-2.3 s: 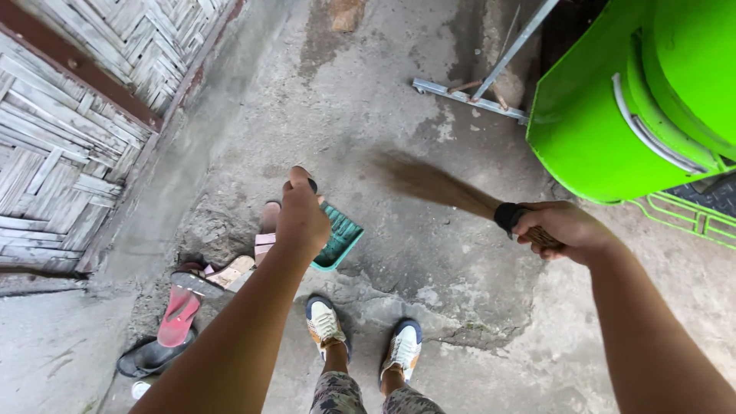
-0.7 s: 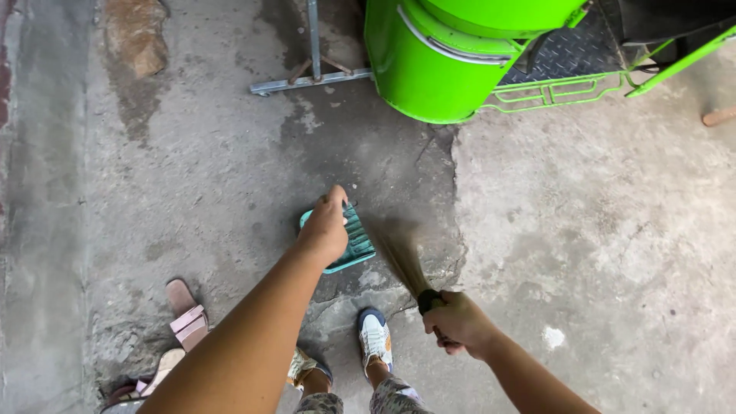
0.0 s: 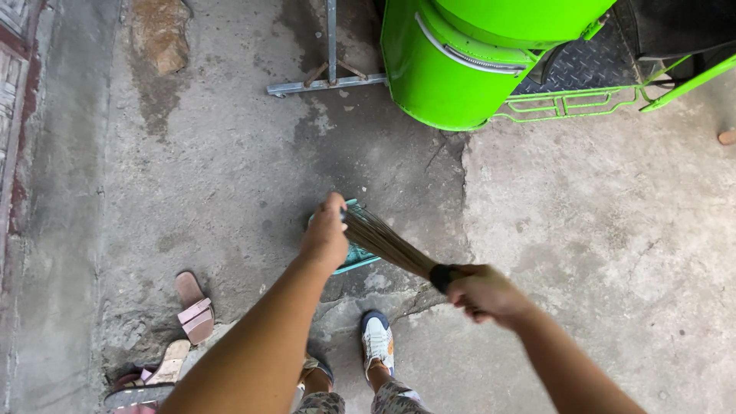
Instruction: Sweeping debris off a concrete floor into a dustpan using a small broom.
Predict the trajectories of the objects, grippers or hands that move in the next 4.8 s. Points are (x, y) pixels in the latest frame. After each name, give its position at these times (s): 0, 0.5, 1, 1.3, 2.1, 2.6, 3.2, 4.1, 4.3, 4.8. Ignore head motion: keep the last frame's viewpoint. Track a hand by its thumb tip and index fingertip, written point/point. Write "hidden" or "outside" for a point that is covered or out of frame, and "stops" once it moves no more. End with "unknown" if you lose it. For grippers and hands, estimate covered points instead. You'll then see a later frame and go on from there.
teal long-handled dustpan: (351, 241) (291, 233) (183, 164) (148, 148) (99, 101) (74, 70) (72, 71) (69, 101) (87, 118) (85, 131)
small brown stick broom: (403, 253) (438, 200) (346, 113) (251, 132) (179, 40) (156, 8) outside (103, 48) (120, 80) (123, 68)
left hand: (334, 230)/(344, 207) (251, 212)/(240, 192) (145, 163)/(122, 137) (120, 146)/(111, 117) (65, 99)/(42, 93) (57, 75)/(31, 69) (64, 70)/(35, 66) (36, 113)/(7, 115) (48, 130)/(19, 128) (64, 147)/(30, 143)
right hand: (450, 300)/(444, 277) (473, 234)/(477, 236) (374, 137)/(379, 141) (271, 174)/(273, 161) (233, 15)/(227, 22) (197, 23)/(197, 22) outside (156, 58)/(146, 56) (162, 36)/(144, 51) (176, 60)/(167, 65)

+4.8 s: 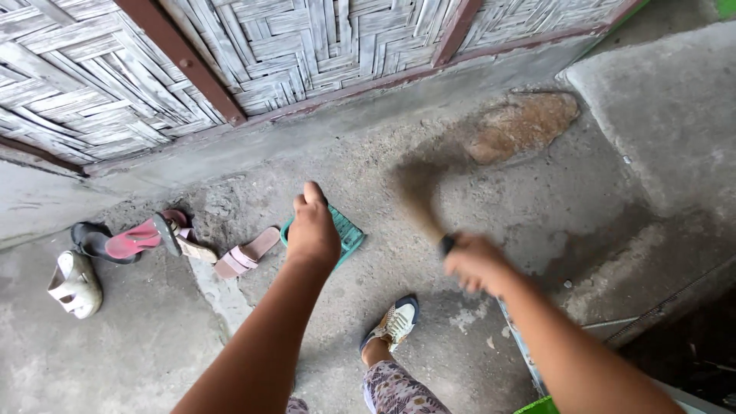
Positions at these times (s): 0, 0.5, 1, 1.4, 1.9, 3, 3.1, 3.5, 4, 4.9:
teal long-handled dustpan: (339, 236) (270, 232) (265, 225) (250, 221) (395, 192) (650, 76) (664, 71) (733, 60) outside (720, 80)
small brown stick broom: (425, 215) (444, 152) (391, 200) (374, 231) (531, 197) (695, 142) (707, 136) outside outside outside
left hand: (318, 227)/(313, 199) (237, 219)/(219, 192) (251, 215)/(244, 192) (285, 214)/(274, 195) (372, 167)/(374, 145) (672, 33)/(675, 8) (687, 27)/(691, 1) outside outside outside
right hand: (447, 273)/(444, 250) (451, 186)/(454, 183) (456, 230)/(449, 203) (400, 279)/(399, 249) (589, 252)/(549, 250) (670, 187)/(675, 198) (688, 180)/(690, 193) outside outside outside

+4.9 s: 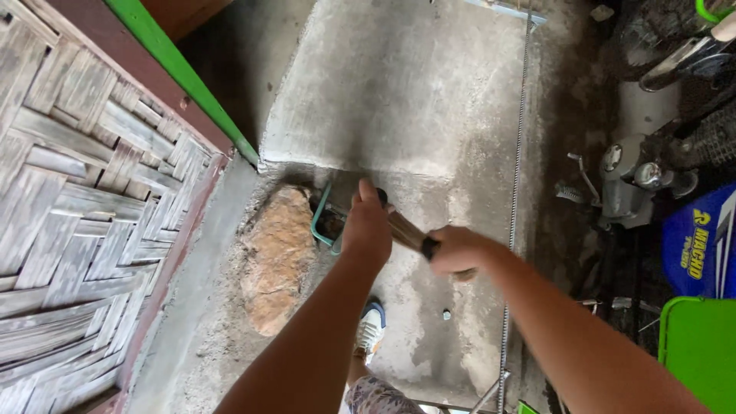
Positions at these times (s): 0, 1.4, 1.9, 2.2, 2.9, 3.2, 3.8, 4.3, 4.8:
teal long-handled dustpan: (337, 214) (354, 64) (322, 3) outside (348, 19) (360, 52) (338, 80) (356, 61) (339, 72)
small brown stick broom: (408, 233) (439, 32) outside outside outside outside outside outside (370, 20)
left hand: (382, 222)/(359, 183) (358, 85)/(344, 75) (324, 7)/outside (320, 5)/outside (333, 30)/(318, 28) (341, 52)/(324, 46) (349, 47)/(331, 39) (342, 57)/(323, 55) (356, 47)/(337, 46)
right hand: (442, 268)/(428, 243) (493, 91)/(490, 56) outside outside outside outside outside outside outside

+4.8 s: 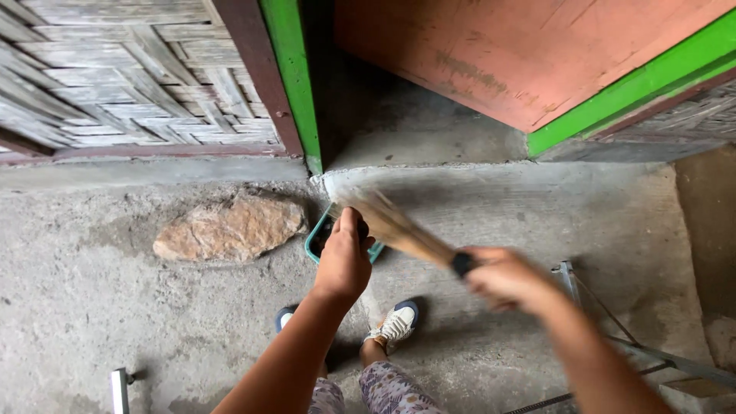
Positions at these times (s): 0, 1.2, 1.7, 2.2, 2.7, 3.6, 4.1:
teal long-handled dustpan: (333, 236) (396, 224) (468, 222) (500, 219) (565, 202) (596, 183) (595, 183)
small brown stick broom: (416, 239) (444, 290) (559, 271) (610, 275) (646, 264) (596, 252) (707, 227)
left hand: (368, 241)/(357, 224) (412, 250)/(417, 232) (460, 233)/(465, 216) (510, 221)/(513, 203) (552, 192)/(559, 180) (591, 187)/(602, 174) (582, 188)/(590, 172)
right hand: (470, 281)/(458, 251) (463, 351)/(467, 319) (547, 307)/(554, 306) (651, 330)/(618, 336) (639, 303)/(623, 305) (603, 298)/(604, 297) (686, 253)/(688, 257)

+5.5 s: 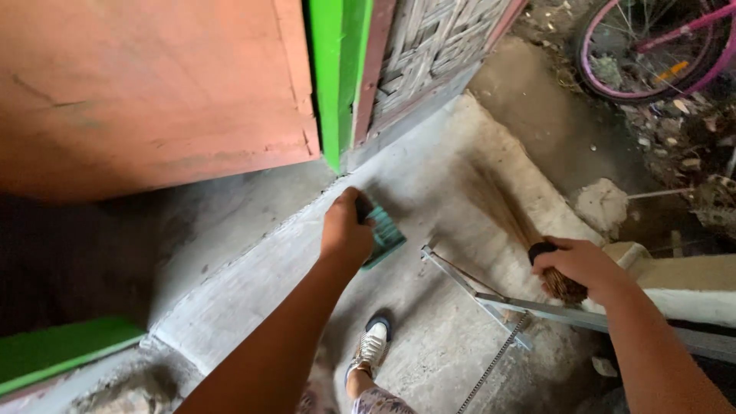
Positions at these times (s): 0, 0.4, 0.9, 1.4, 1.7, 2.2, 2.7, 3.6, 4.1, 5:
teal long-handled dustpan: (377, 233) (410, 153) (433, 122) (523, 88) (534, 68) (582, 47) outside outside outside outside
small brown stick broom: (515, 224) (550, 203) (500, 180) (617, 211) (586, 155) (639, 94) (677, 65) (662, 50) outside outside
left hand: (364, 222)/(363, 207) (423, 157)/(432, 143) (454, 122)/(458, 103) (518, 78)/(525, 65) (544, 76)/(549, 62) (587, 36)/(592, 22) outside outside outside outside
right hand: (536, 267)/(531, 250) (539, 230)/(542, 235) (519, 229)/(513, 211) (607, 217)/(602, 221) (564, 172)/(562, 178) (642, 125)/(646, 130) (673, 86)/(666, 93) (688, 67)/(673, 80) outside/(657, 11) outside/(620, 6)

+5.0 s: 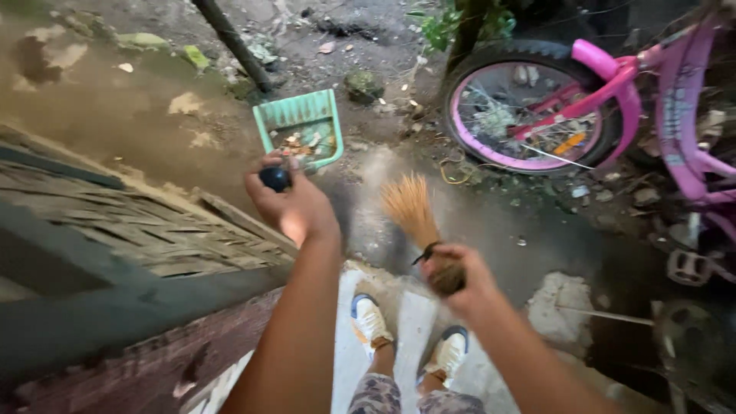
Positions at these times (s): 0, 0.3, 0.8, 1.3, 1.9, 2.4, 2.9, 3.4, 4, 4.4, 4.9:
teal long-handled dustpan: (299, 129) (307, 128) (376, 166) (410, 177) (436, 200) (461, 226) (459, 221) (457, 216) (455, 212) (452, 209) (448, 207)
small brown stick broom: (421, 227) (383, 219) (466, 281) (508, 317) (536, 327) (497, 296) (590, 320) (573, 302) (590, 280) (548, 240) (532, 244)
left hand: (294, 160)/(278, 163) (306, 155)/(287, 156) (354, 183)/(342, 181) (384, 193)/(373, 182) (407, 189)/(407, 176) (447, 222)/(452, 212) (447, 234)/(451, 222) (447, 233)/(452, 223) (446, 224)/(453, 213) (443, 220)/(447, 211) (438, 219)/(446, 210)
right hand: (439, 247)/(434, 252) (410, 243)/(401, 251) (482, 323)/(473, 325) (560, 363)/(549, 370) (578, 410)/(568, 398) (509, 353)/(503, 352) (569, 341)/(569, 345) (546, 322)/(543, 325) (569, 309)/(569, 308) (537, 289)/(545, 269) (539, 306)/(541, 280)

